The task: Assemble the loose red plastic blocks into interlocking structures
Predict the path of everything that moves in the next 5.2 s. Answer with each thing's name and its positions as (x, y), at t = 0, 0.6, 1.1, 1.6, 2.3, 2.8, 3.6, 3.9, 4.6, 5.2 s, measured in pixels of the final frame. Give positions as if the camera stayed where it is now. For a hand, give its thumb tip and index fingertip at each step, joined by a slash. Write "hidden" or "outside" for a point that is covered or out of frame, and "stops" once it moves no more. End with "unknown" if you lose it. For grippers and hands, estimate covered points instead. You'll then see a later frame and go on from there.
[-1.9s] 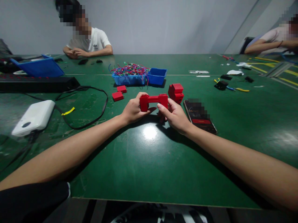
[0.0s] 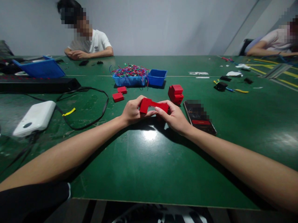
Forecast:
red U-shaped plastic base: (154, 105) (156, 111) (157, 111) (157, 111) (157, 110) (158, 110) (155, 112) (154, 111) (153, 106) (153, 107)
small red plastic block: (118, 97) (118, 97) (118, 97) (116, 96) (142, 105) hidden hidden (161, 112) (163, 106) (166, 106)
left hand: (157, 113)/(148, 104) (151, 108)/(154, 98) (142, 95)/(143, 88) (138, 100)/(129, 90) (147, 110)/(146, 99) (155, 119)/(158, 97) (156, 130)/(156, 98) (155, 128)/(156, 98) (155, 123)/(153, 94) (155, 123)/(154, 94)
right hand: (155, 108)/(157, 107) (156, 108)/(156, 113) (158, 106)/(157, 111) (158, 107)/(157, 111) (157, 106)/(156, 111) (159, 106)/(156, 109) (160, 112)/(155, 103) (158, 117)/(150, 106) (161, 106)/(165, 101) (162, 105)/(165, 102)

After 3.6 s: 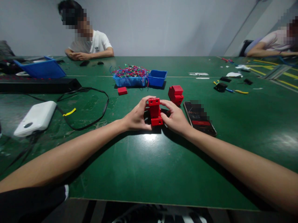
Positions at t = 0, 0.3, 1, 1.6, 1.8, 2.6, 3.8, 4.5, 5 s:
small red plastic block: hidden (161, 113) (164, 107) stops
left hand: (156, 130)/(157, 99) (155, 129)/(156, 99) (155, 123)/(153, 95) stops
right hand: (161, 113)/(155, 103) (158, 117)/(150, 107) (162, 106)/(165, 102) (162, 106)/(166, 103) (161, 110)/(164, 104) (163, 103)/(165, 101) (158, 106)/(162, 107) (161, 110)/(164, 103) (165, 100)/(169, 102)

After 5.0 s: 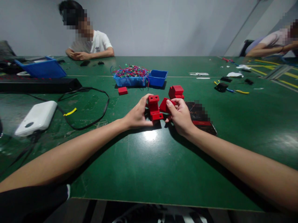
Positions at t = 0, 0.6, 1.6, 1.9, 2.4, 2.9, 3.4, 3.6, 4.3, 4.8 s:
small red plastic block: (166, 106) (167, 104) (166, 109) (167, 108) (162, 109) (159, 112) (158, 113) (159, 111) (161, 110) (154, 115)
right hand: (165, 100)/(170, 102) (163, 110)/(162, 100) (158, 109)/(164, 109) (166, 101)/(170, 104) (156, 111)/(166, 107) (154, 117)/(156, 111) (155, 117)/(148, 111) (155, 116)/(150, 107) (155, 110)/(159, 106) (154, 122)/(150, 109)

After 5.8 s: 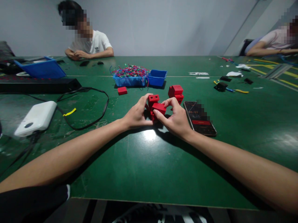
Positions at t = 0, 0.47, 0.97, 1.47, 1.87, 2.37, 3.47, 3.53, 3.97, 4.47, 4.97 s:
small red plastic block: (159, 109) (164, 103) (160, 109) (162, 110) (162, 110) (163, 109) (163, 110) (163, 110) (161, 108) stops
right hand: (156, 111)/(165, 109) (163, 106)/(170, 111) (161, 107)/(166, 114) (161, 107)/(167, 116) (162, 105)/(168, 115) (163, 102)/(167, 114) (161, 104)/(166, 116) (161, 103)/(166, 115) (161, 104)/(165, 113) (158, 105)/(162, 100) (155, 109)/(158, 93)

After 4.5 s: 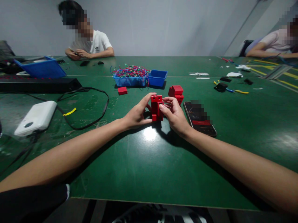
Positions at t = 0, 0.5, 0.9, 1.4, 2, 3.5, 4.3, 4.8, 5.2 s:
small red plastic block: (122, 91) (122, 91) (122, 91) (130, 94) (136, 96) hidden (162, 109) stops
left hand: (157, 121)/(158, 94) (156, 121)/(159, 94) (157, 121)/(158, 92) (134, 99)/(128, 87) (142, 103)/(137, 94) (150, 122)/(154, 94) (152, 125)/(153, 94) (153, 125)/(154, 94) (154, 127)/(155, 95)
right hand: (159, 105)/(163, 100) (155, 109)/(159, 93) (150, 119)/(159, 93) (151, 117)/(160, 94) (151, 118)/(159, 94) (154, 118)/(157, 96) (158, 121)/(156, 100) (158, 117)/(155, 100) (158, 117)/(154, 102)

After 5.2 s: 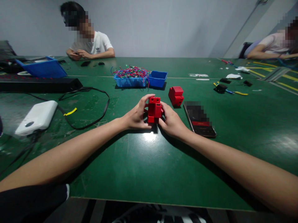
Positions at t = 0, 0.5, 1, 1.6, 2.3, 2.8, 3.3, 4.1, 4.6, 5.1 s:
small red plastic block: (158, 110) (155, 108) (153, 105) (155, 106) stops
left hand: (154, 127)/(155, 96) (152, 123)/(152, 93) (151, 121)/(150, 93) (152, 122)/(151, 93) (152, 125)/(152, 95) stops
right hand: (158, 118)/(154, 103) (160, 111)/(164, 103) (163, 104)/(166, 105) (162, 102)/(170, 109) (159, 105)/(164, 104) (166, 101)/(167, 101) (162, 104)/(165, 101) (162, 112)/(163, 107) (164, 111)/(165, 107) (160, 109)/(168, 105)

